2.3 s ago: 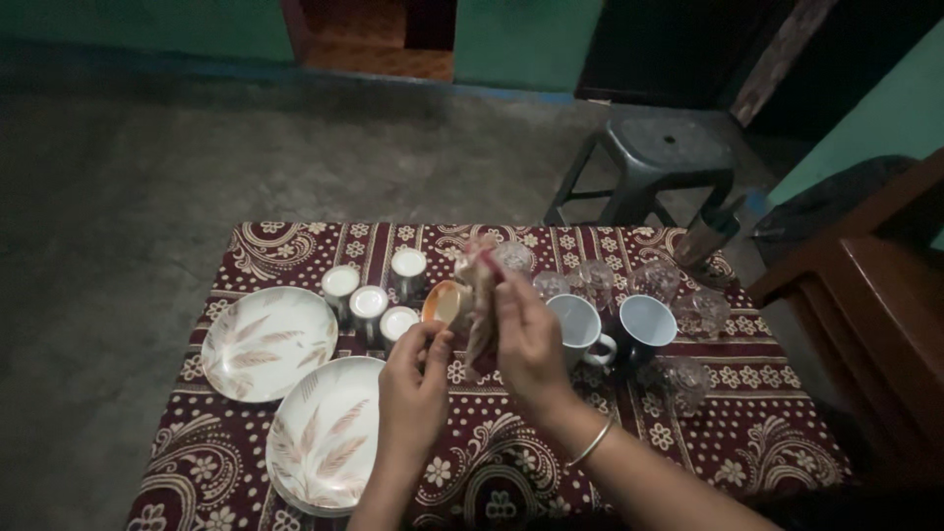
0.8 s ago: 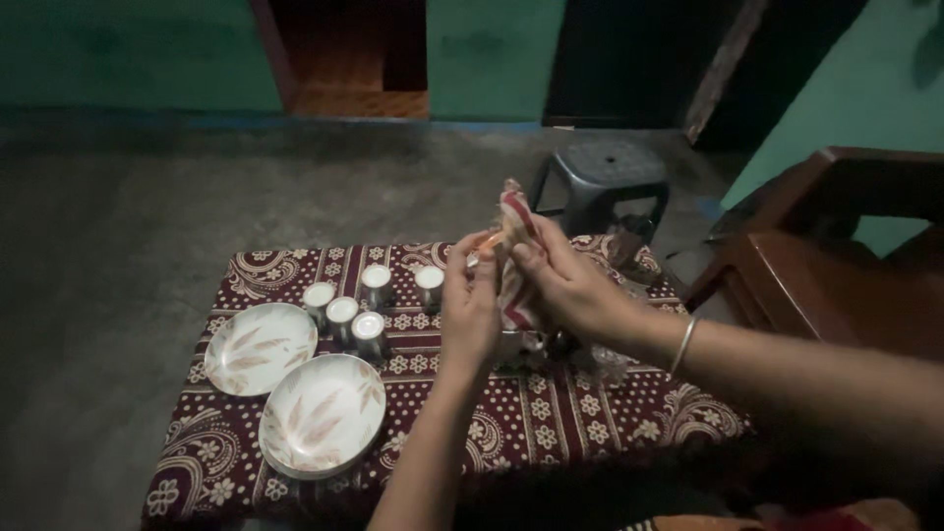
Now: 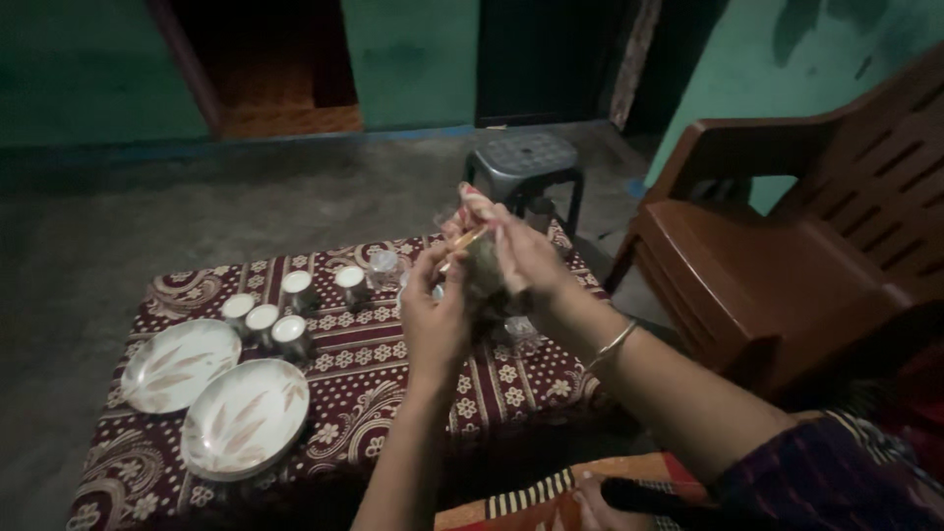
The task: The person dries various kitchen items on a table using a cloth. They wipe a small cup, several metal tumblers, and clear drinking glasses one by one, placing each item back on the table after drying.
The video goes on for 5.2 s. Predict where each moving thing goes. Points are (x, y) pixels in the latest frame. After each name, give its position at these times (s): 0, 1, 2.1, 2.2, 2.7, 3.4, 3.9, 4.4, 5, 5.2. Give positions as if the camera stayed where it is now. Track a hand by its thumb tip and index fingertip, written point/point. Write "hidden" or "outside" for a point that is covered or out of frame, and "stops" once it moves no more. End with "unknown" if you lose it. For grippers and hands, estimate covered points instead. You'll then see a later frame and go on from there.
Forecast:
small cream ceramic cup: (472, 263) hidden (382, 306) (382, 319) (361, 359) (375, 377) (375, 371) (378, 367) (382, 355) (388, 344)
red and cream striped cloth: (494, 236) (483, 259) (398, 318) (396, 327) (358, 306) (388, 373) (386, 368) (394, 363) (403, 362) (419, 350)
left hand: (460, 253)/(467, 249) (462, 248)/(471, 268) (362, 297)/(395, 293) (361, 302)/(396, 301) (331, 340)/(360, 334) (379, 362)/(378, 371) (377, 353)/(387, 362) (383, 353)/(384, 350) (377, 341)/(384, 338) (397, 350)/(388, 332)
right hand: (488, 202)/(459, 199) (501, 231)/(465, 236) (388, 278)/(406, 292) (385, 284)/(402, 301) (352, 313)/(352, 301) (389, 347)/(373, 357) (394, 338)/(380, 350) (400, 336)/(390, 353) (411, 335)/(396, 335) (422, 320)/(404, 332)

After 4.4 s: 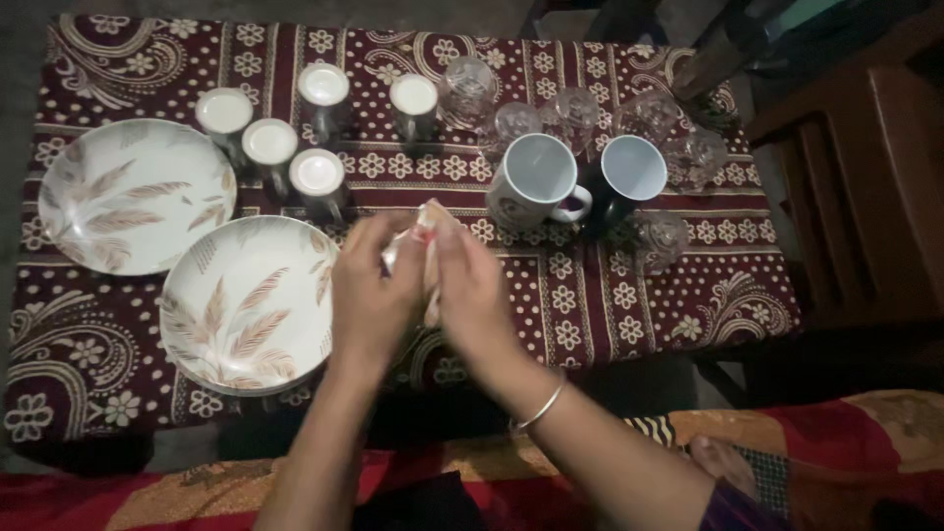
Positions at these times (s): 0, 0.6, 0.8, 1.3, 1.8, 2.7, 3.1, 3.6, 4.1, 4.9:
small cream ceramic cup: (401, 254) (414, 244) (431, 236) (416, 234) (426, 248) (435, 239) (415, 255) (451, 247) (426, 245) (464, 263)
red and cream striped cloth: (429, 258) (440, 253) (468, 240) (455, 240) (466, 246) (476, 225) (440, 252) (493, 238) (458, 239) (495, 244)
left hand: (412, 236)/(410, 224) (410, 222)/(417, 212) (447, 253)/(431, 212) (431, 251)/(405, 215) (450, 258)/(433, 222) (453, 266)/(423, 205) (422, 241)/(435, 229) (468, 273)/(451, 210) (436, 245)/(437, 232) (481, 291)/(478, 223)
right hand: (450, 222)/(420, 234) (462, 215)/(430, 202) (484, 195)/(447, 203) (469, 190)/(427, 208) (484, 210)/(441, 198) (498, 216)/(479, 180) (469, 234)/(447, 187) (514, 197)/(478, 186) (481, 220)/(458, 193) (515, 205)/(485, 206)

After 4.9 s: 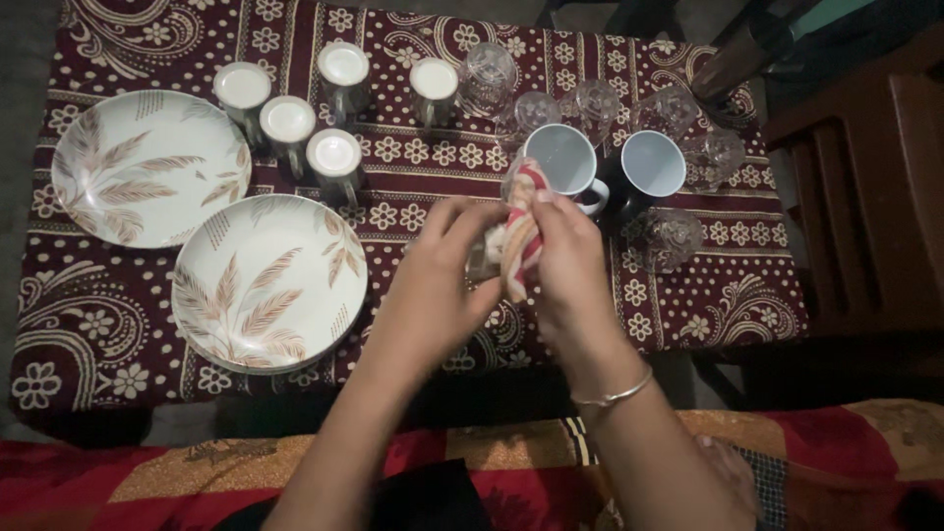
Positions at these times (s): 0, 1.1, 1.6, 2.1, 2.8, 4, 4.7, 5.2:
small cream ceramic cup: (490, 248) (474, 226) (448, 234) (451, 215) (481, 247) hidden hidden hidden
red and cream striped cloth: (519, 230) (564, 210) (487, 236) (485, 220) (515, 224) (490, 185) (498, 192) (491, 187)
left hand: (505, 278)/(507, 207) (473, 227)/(464, 206) (475, 253)/(461, 175) (472, 226)/(466, 188) (499, 261)/(487, 193) (466, 256)/(453, 179) (462, 250)/(468, 181) (477, 253)/(463, 185)
right hand: (543, 191)/(511, 191) (619, 196)/(568, 169) (514, 204)/(476, 206) (511, 210)/(472, 211) (534, 167)/(485, 172) (491, 195)/(490, 148) (463, 226)/(492, 172) (459, 228)/(480, 181)

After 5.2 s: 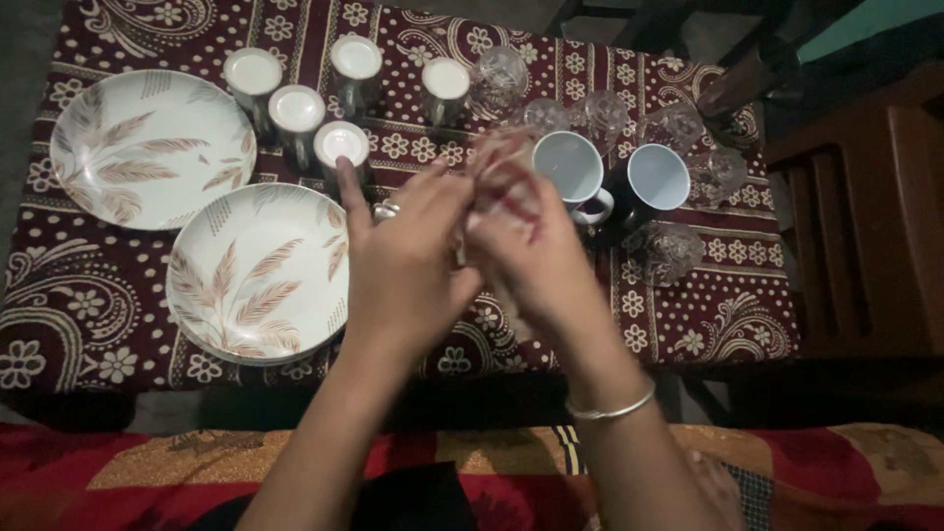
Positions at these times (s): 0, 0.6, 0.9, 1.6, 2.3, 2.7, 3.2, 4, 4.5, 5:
small cream ceramic cup: hidden hidden (509, 224) (496, 231) (488, 231) (500, 232) (492, 238) (486, 243) stops
red and cream striped cloth: (504, 189) (506, 212) (546, 236) (530, 217) (526, 200) (535, 214) (529, 211) (489, 207) (513, 236) (509, 225)
left hand: (486, 253)/(478, 184) (474, 270)/(482, 208) (518, 272)/(490, 178) (496, 278)/(490, 185) (496, 274)/(476, 184) (511, 277)/(487, 181) (508, 281)/(490, 189) (471, 257)/(483, 180) (496, 271)/(493, 196) (496, 276)/(486, 189)
right hand: (472, 227)/(493, 183) (469, 241)/(491, 192) (517, 205)/(477, 192) (509, 202)/(473, 195) (495, 218)/(478, 188) (517, 216)/(481, 195) (505, 232)/(464, 203) (492, 222)/(478, 178) (540, 181)/(488, 184) (507, 193)/(484, 198)

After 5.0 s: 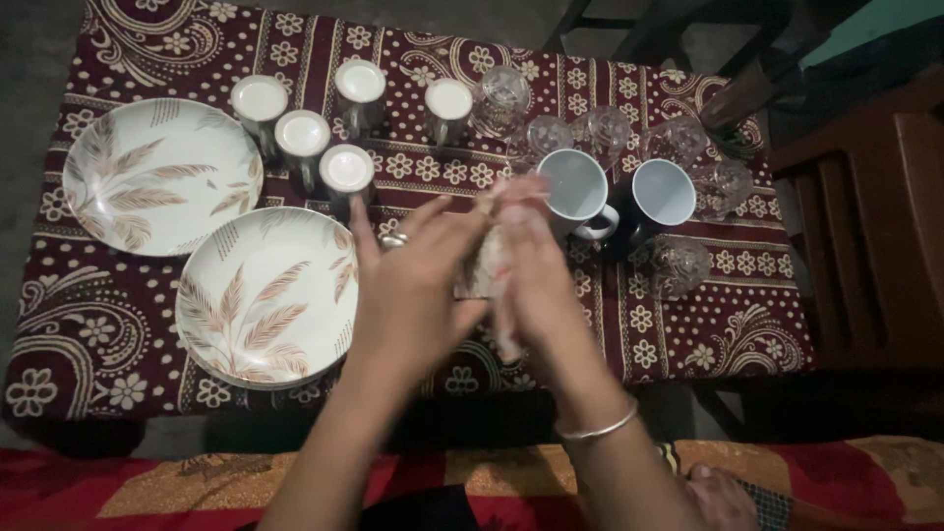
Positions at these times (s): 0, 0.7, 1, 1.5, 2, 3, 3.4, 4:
small cream ceramic cup: (482, 265) (486, 260) (483, 254) (453, 233) (421, 211) (167, 59) (99, 27) (80, 33)
red and cream striped cloth: (510, 243) (515, 253) (511, 234) (492, 228) (505, 277) hidden hidden hidden
left hand: (497, 296)/(485, 210) (507, 298)/(487, 204) (493, 288)/(475, 204) (483, 284)/(481, 222) (437, 231)/(386, 181) (51, 240)/outside (106, 250)/(76, 230) (158, 253)/(121, 227)
right hand: (507, 213)/(485, 216) (522, 208)/(478, 212) (518, 195)/(474, 204) (507, 205)/(480, 197) (487, 251)/(511, 215) (184, 102)/(183, 23) (117, 64)/outside (110, 76)/outside

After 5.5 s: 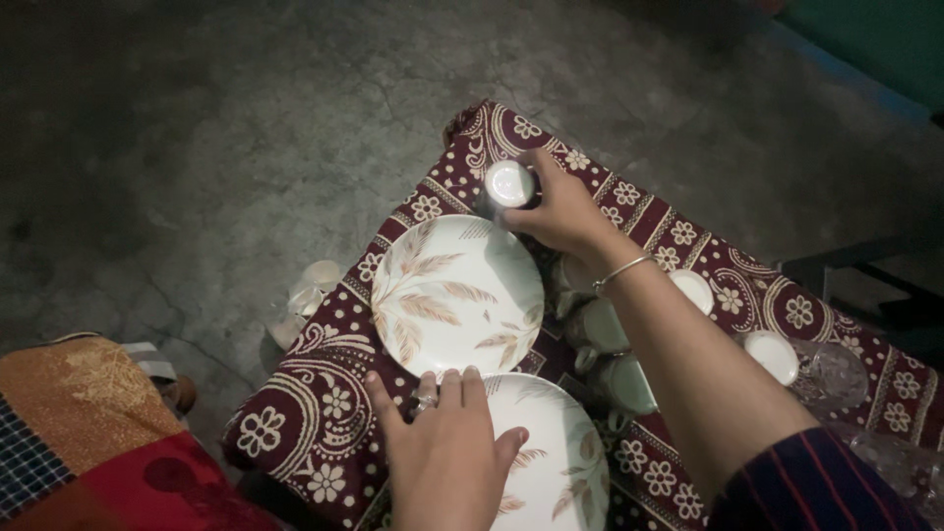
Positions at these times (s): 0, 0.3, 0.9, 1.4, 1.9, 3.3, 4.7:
clear patterned drinking glass: (832, 376) (832, 376) (832, 376) (832, 376) (812, 375) outside (644, 451)
white mug: outside outside outside outside outside outside (803, 525)
left hand: (520, 434)/(465, 363) (522, 436)/(467, 400) (534, 442)/(485, 359) (578, 448)/(547, 359) (586, 461)/(559, 369) outside (724, 507)/(636, 411)
right hand: (506, 221)/(519, 165) (504, 221)/(520, 165) (586, 318)/(611, 261) (824, 480)/(847, 420) (818, 415)/(845, 335) outside outside

